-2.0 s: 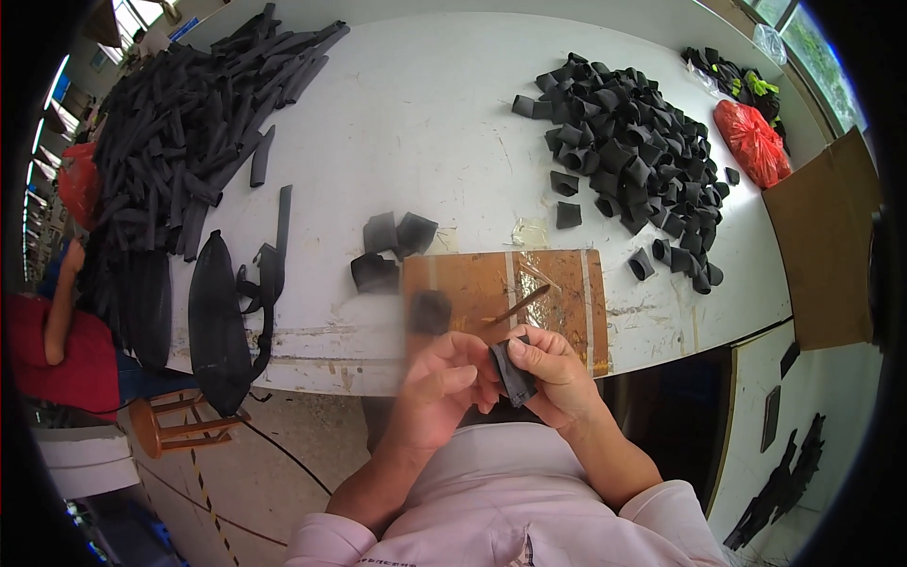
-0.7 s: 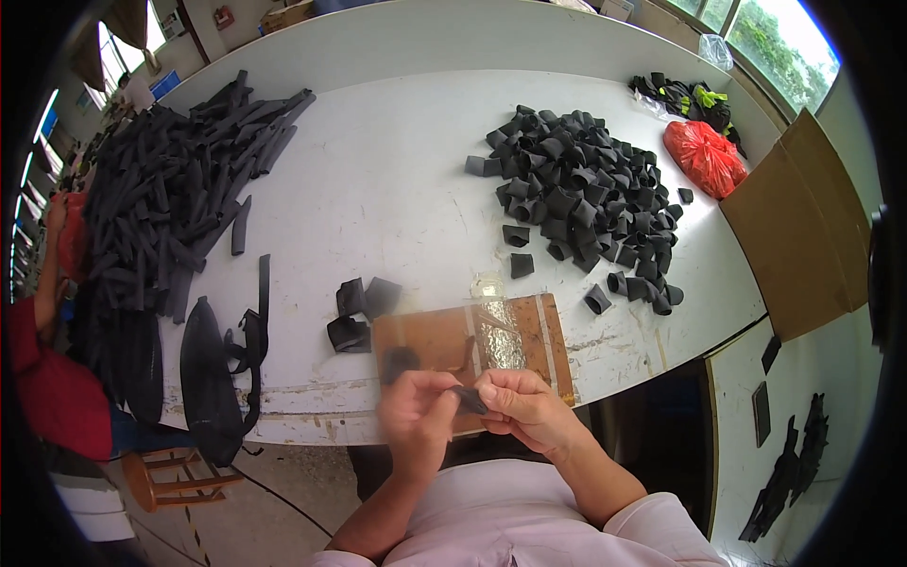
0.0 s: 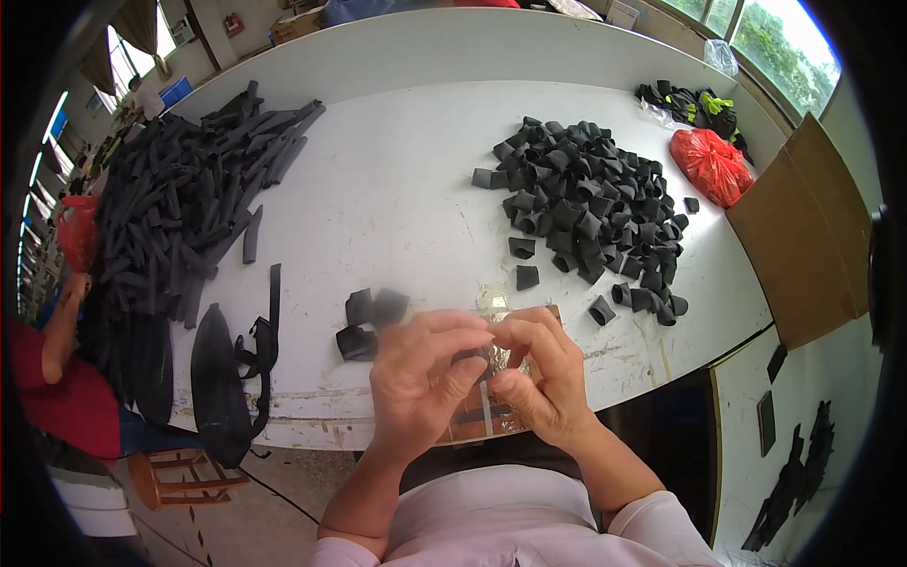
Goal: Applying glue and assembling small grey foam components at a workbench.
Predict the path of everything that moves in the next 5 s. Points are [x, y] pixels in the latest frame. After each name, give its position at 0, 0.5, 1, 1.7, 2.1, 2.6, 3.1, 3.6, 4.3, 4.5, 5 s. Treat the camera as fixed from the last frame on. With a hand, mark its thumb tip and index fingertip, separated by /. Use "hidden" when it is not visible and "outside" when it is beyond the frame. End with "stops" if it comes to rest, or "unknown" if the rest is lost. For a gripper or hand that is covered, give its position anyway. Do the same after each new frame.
small dark grey foam sleeve: [479, 360] [444, 362] [450, 351] [444, 362] hidden hidden hidden hidden hidden hidden hidden
small dark grey foam sleeve: [390, 306] [390, 306] [390, 306] [390, 306] [392, 302] [397, 303] [457, 380] [511, 412] [480, 380] [472, 401] [467, 392]
left hand: [470, 355]/[466, 328] [397, 345]/[407, 350] [416, 345]/[414, 346] [434, 347]/[427, 319] [393, 296]/[379, 286] [393, 295]/[387, 290] [443, 381]/[432, 373] [480, 412]/[491, 401] [466, 398]/[463, 395] [461, 405]/[456, 390] [437, 382]/[444, 355]
right hand: [481, 376]/[494, 337] [472, 381]/[484, 334] [469, 386]/[482, 325] [481, 367]/[486, 356] [519, 346]/[507, 364] [459, 429]/[461, 426] [470, 409]/[476, 397] [521, 383]/[517, 388] [489, 393]/[490, 385] [488, 395]/[491, 396] [488, 346]/[485, 376]

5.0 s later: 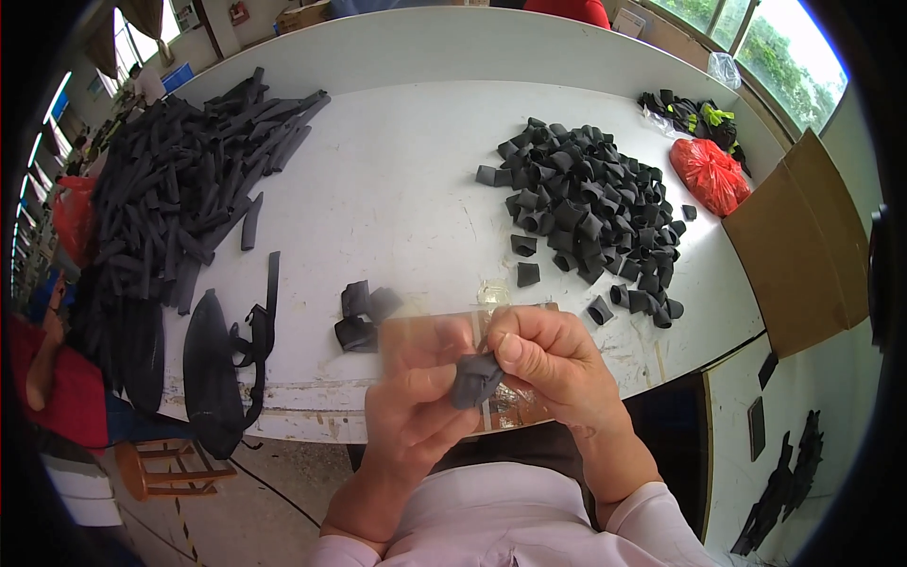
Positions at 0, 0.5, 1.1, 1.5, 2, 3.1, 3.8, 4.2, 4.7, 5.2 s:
small dark grey foam sleeve: [476, 380] [498, 344] [466, 350] [511, 359] [499, 390] hidden hidden hidden hidden hidden
small dark grey foam sleeve: [405, 365] [405, 365] [405, 365] [405, 365] [405, 365] hidden [481, 418] [466, 405] [464, 402] [479, 395]
left hand: [447, 370]/[455, 342] [479, 345]/[480, 317] [430, 344]/[437, 340] [492, 408]/[473, 377] [476, 397]/[470, 396] [429, 390]/[427, 384] [457, 420]/[461, 414] [456, 414]/[454, 411] [451, 411]/[444, 397] [447, 388]/[447, 363]
right hand: [501, 334]/[493, 365] [488, 351]/[500, 324] [481, 357]/[492, 350] [534, 365]/[530, 383] [499, 413]/[516, 401] [471, 404]/[466, 415] [485, 403]/[475, 410] [475, 401]/[486, 392] [465, 402]/[470, 397] [501, 363]/[497, 391]

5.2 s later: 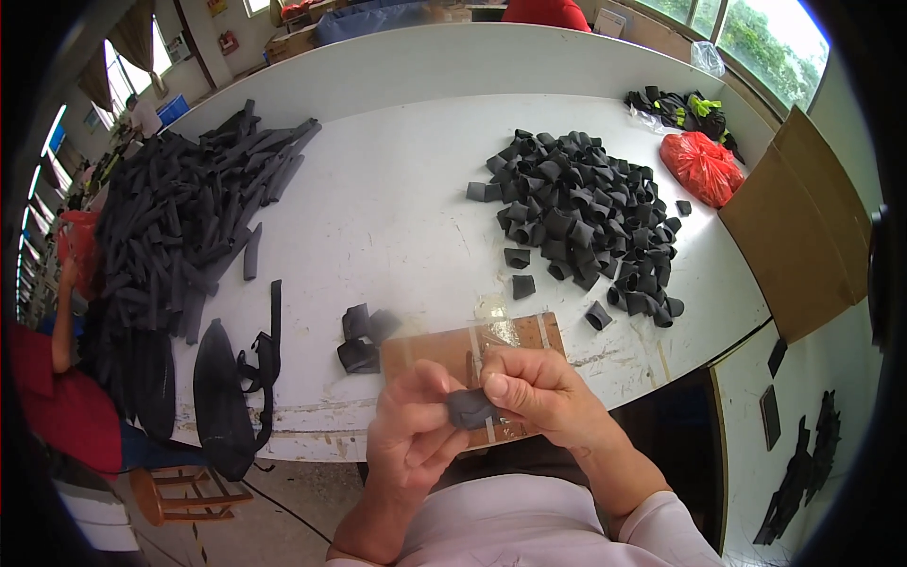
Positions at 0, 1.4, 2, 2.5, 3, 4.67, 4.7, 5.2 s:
small dark grey foam sleeve: [471, 408] [441, 355] [462, 345] [446, 356] [473, 350] hidden hidden hidden
small dark grey foam sleeve: [356, 320] [356, 320] [356, 320] [356, 320] [356, 320] [446, 425] [455, 435] [479, 402]
left hand: [442, 403]/[440, 379] [405, 361]/[413, 355] [434, 350]/[440, 342] [423, 364]/[428, 358] [466, 373]/[462, 361] [439, 383]/[439, 381] [452, 394]/[452, 392] [471, 425]/[468, 415]
right hand: [491, 376]/[491, 404] [467, 379]/[472, 342] [507, 358]/[498, 313] [475, 378]/[476, 351] [486, 368]/[483, 353] [458, 423]/[462, 421] [457, 421]/[459, 422] [493, 399]/[487, 412]

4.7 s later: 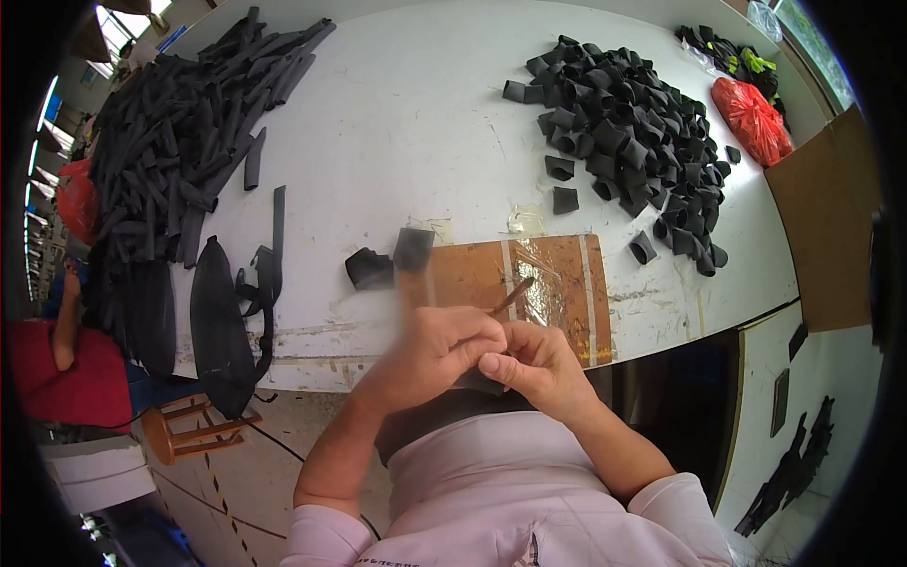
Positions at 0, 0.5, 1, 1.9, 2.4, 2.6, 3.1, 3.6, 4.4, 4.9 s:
small dark grey foam sleeve: [479, 374] [512, 337] [502, 348] [508, 341] [516, 283] [510, 310] [512, 295] [488, 288] [606, 250] [534, 308]
left hand: [479, 324]/[479, 321] [498, 362]/[495, 349] [496, 355]/[492, 355] [466, 325]/[472, 286] [470, 274]/[479, 243] [479, 293]/[482, 264] [482, 284]/[470, 245] [442, 291]/[446, 275] [465, 317]/[443, 274] [523, 335]/[512, 337]
right hand: [483, 357]/[483, 356] [526, 333]/[517, 348] [509, 363]/[512, 348] [541, 274]/[531, 320] [534, 231]/[526, 277] [523, 258]/[522, 298] [509, 264]/[512, 290] [507, 319]/[523, 282] [588, 286]/[578, 292] [573, 330]/[576, 333]

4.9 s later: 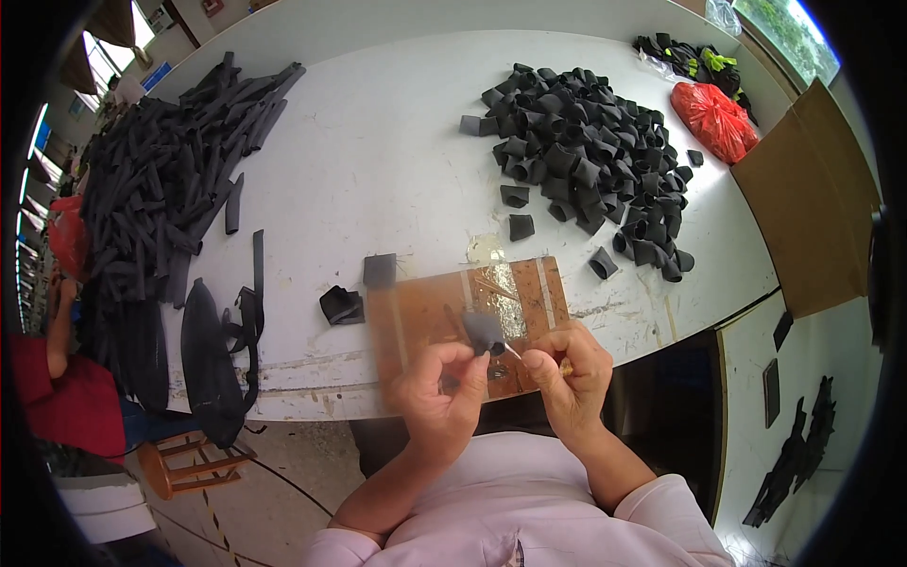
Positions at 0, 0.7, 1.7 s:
small dark grey foam sleeve: [483, 332] [488, 348] [452, 346]
left hand: [479, 358]/[468, 360] [474, 368]/[468, 362] [468, 374]/[463, 373]
right hand: [523, 349]/[529, 352] [495, 373]/[494, 357] [487, 353]/[479, 353]

